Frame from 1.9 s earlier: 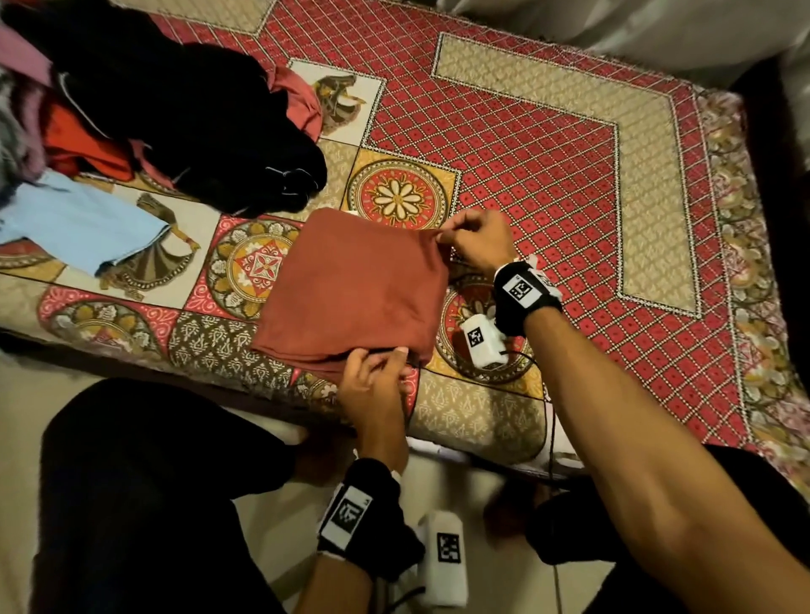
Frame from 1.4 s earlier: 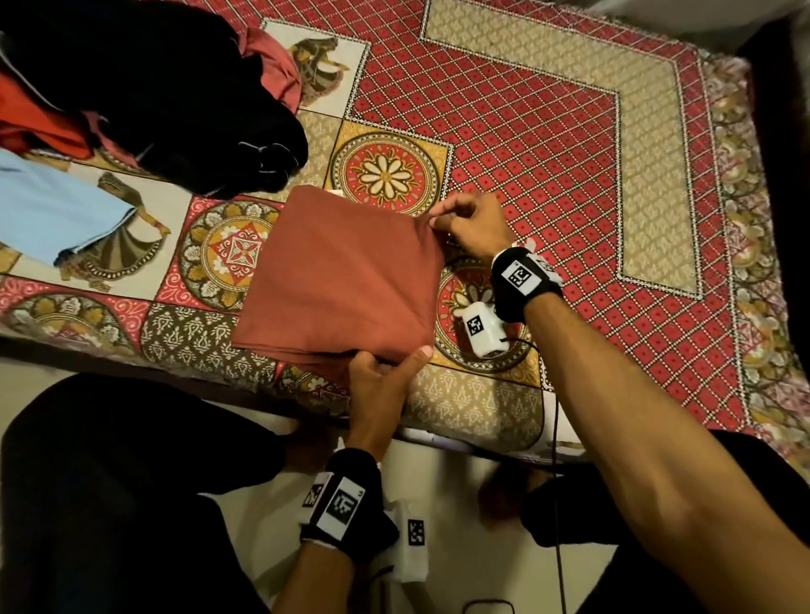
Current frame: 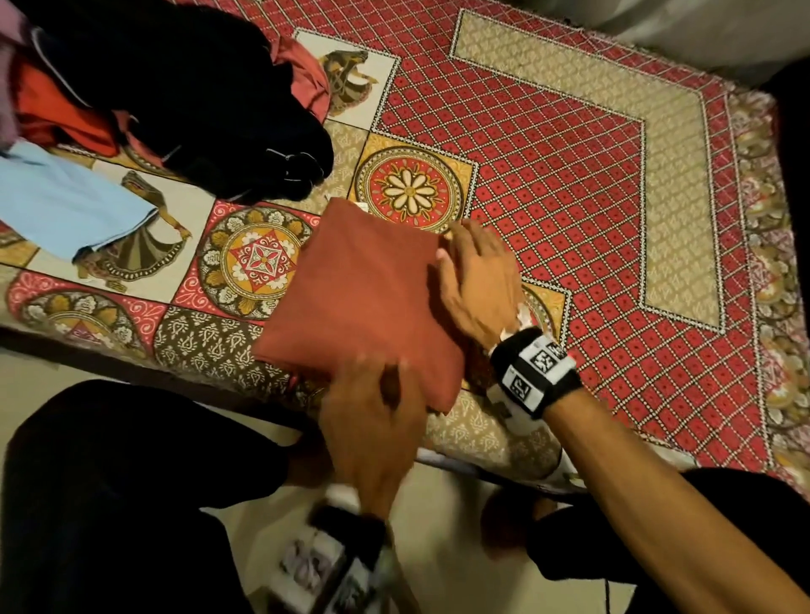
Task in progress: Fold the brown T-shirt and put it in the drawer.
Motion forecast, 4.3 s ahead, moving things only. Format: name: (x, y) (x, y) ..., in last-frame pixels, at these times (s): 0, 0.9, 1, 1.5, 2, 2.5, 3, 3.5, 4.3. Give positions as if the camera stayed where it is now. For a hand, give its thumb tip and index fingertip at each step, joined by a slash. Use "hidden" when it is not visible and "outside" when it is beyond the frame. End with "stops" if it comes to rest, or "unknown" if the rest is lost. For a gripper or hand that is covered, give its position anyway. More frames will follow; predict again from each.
reddish-brown T-shirt: (370, 301) (370, 301) (370, 301) (390, 298) hidden hidden hidden hidden hidden
left hand: (409, 355)/(406, 374) (357, 313)/(319, 262) (334, 296)/(290, 253) (338, 289)/(318, 291) unknown
right hand: (443, 251)/(454, 225) (399, 385)/(456, 346) (406, 381)/(464, 346) (424, 349)/(435, 338) unknown

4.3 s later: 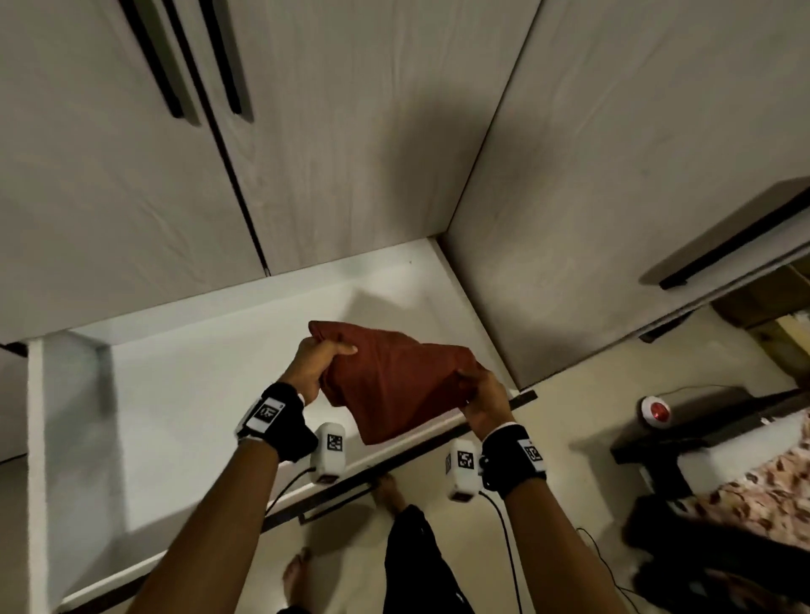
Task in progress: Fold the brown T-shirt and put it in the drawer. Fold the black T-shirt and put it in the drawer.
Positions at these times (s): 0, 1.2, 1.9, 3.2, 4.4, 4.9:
reddish-brown T-shirt: (395, 377) (397, 398) hidden hidden hidden hidden
left hand: (355, 356)/(355, 346) outside unknown
right hand: (458, 379)/(457, 369) (282, 478)/(293, 481) unknown

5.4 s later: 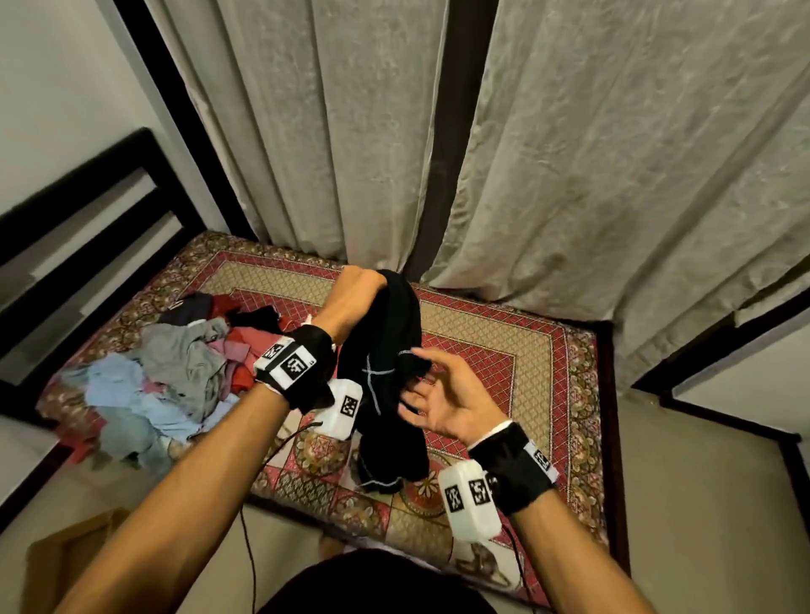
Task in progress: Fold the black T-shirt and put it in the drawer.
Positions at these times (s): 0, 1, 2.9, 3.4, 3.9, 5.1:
black printed T-shirt: (386, 380) (427, 271) (437, 437) (426, 439) (440, 430) (434, 453)
left hand: (380, 289)/(375, 292) (382, 345)/(378, 330) unknown
right hand: (410, 353)/(407, 358) (466, 86)/(462, 100) (528, 363)/(518, 357) (537, 384)/(546, 387) (508, 512)/(526, 532) (518, 581)/(511, 553)

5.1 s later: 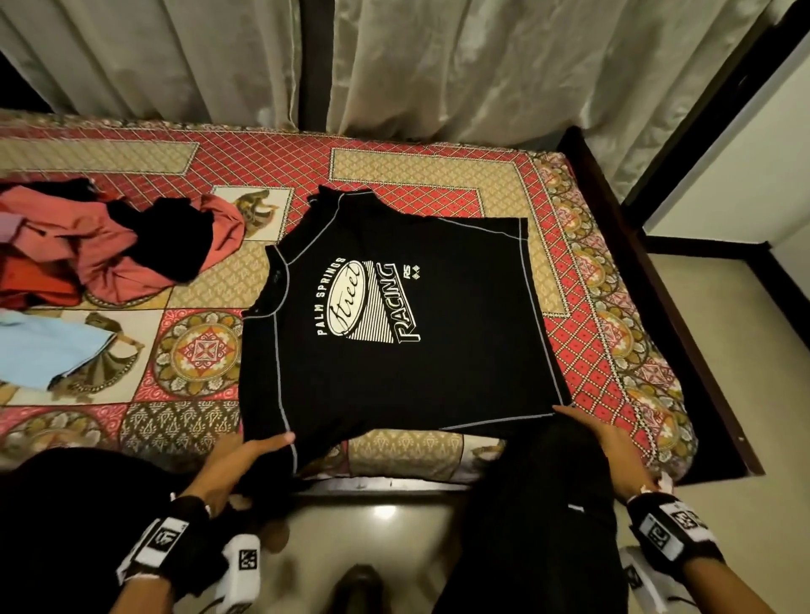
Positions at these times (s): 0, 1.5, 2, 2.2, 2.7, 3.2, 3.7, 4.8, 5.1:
black printed T-shirt: (399, 323) (393, 326) (392, 326) (398, 323) (396, 363) (401, 365) (395, 360) stops
left hand: (290, 436)/(279, 446) (345, 215)/(324, 218) unknown
right hand: (573, 444)/(552, 408) (495, 227)/(491, 220) (513, 216)/(507, 213) (534, 244)/(531, 239) (567, 413)/(554, 400) (563, 444)/(553, 433) (522, 307)/(529, 298) (312, 412)/(331, 379) (333, 396)/(360, 370)

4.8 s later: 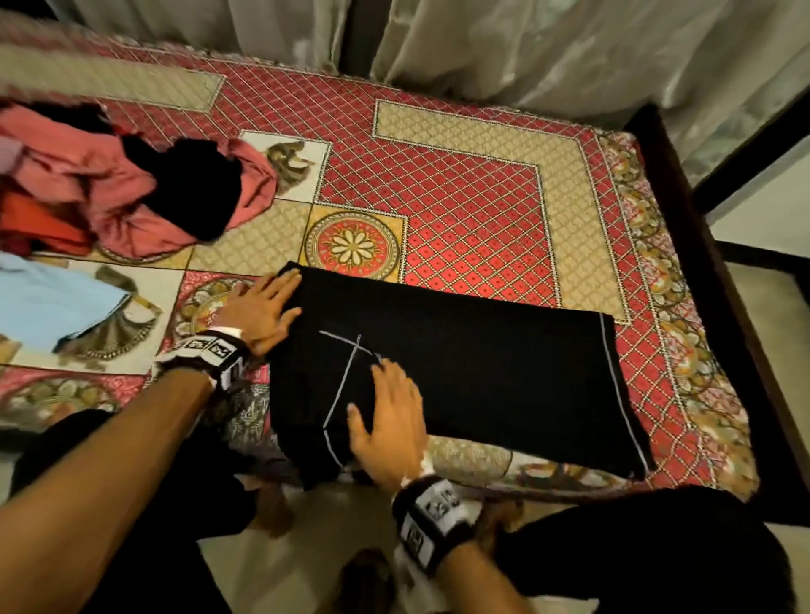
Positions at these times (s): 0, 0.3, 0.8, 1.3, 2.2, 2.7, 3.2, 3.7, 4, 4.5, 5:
black printed T-shirt: (456, 370) (445, 362) (428, 374) (441, 378) (456, 373) (460, 354) (443, 356) (455, 356) (433, 359) (444, 359) (428, 346)
left hand: (300, 310)/(296, 279) (309, 317)/(310, 286) (298, 314)/(304, 287) (321, 443)/(306, 455) (306, 321)/(314, 326) (343, 342)/(331, 314) (328, 336)/(323, 317) (446, 347)/(445, 319) (621, 484)/(625, 425) (648, 483)/(646, 457) (513, 406)/(506, 406)
right hand: (352, 410)/(373, 373) (376, 393)/(404, 365) (352, 464)/(347, 445) (376, 459)/(402, 464) (456, 358)/(425, 371) (409, 368)/(439, 362) (449, 346)/(459, 344) (561, 315)/(564, 306) (596, 324)/(607, 324) (603, 322)/(615, 321) (525, 260)/(532, 265)

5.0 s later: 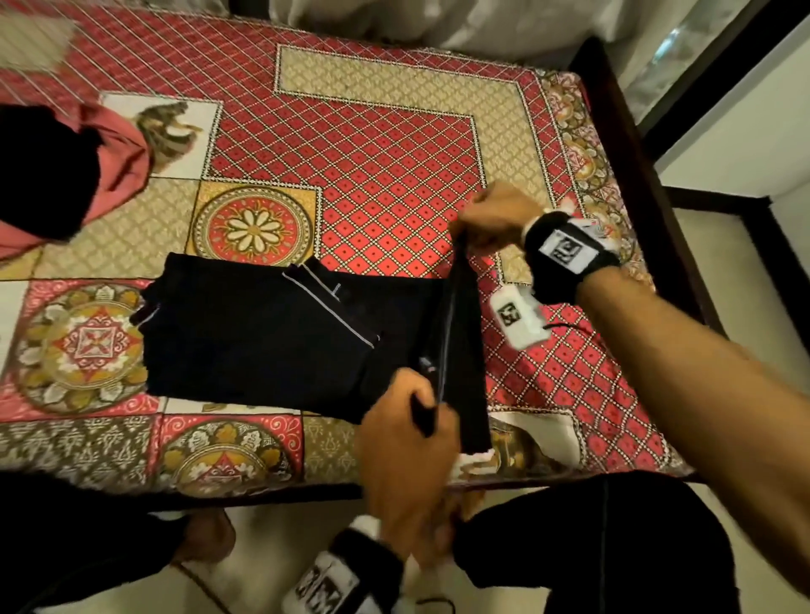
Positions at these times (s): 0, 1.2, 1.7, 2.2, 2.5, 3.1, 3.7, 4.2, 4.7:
black printed T-shirt: (335, 348) (308, 344) (305, 351) (321, 351) (446, 372) (330, 383) (350, 376) (354, 375) (339, 382)
left hand: (438, 410)/(426, 414) (364, 427)/(335, 395) (472, 445)/(444, 388) (462, 432)/(457, 420) (597, 449)/(593, 438) (247, 422)/(232, 414) (306, 280)/(301, 278) (311, 278)/(297, 286) (308, 407)/(293, 422)
right hand: (451, 230)/(460, 235) (377, 244)/(376, 243) (404, 268)/(415, 262) (445, 282)/(458, 283) (567, 275)/(576, 274) (312, 247)/(327, 259) (395, 277)/(415, 301) (413, 299)/(440, 308) (304, 282)/(333, 276)

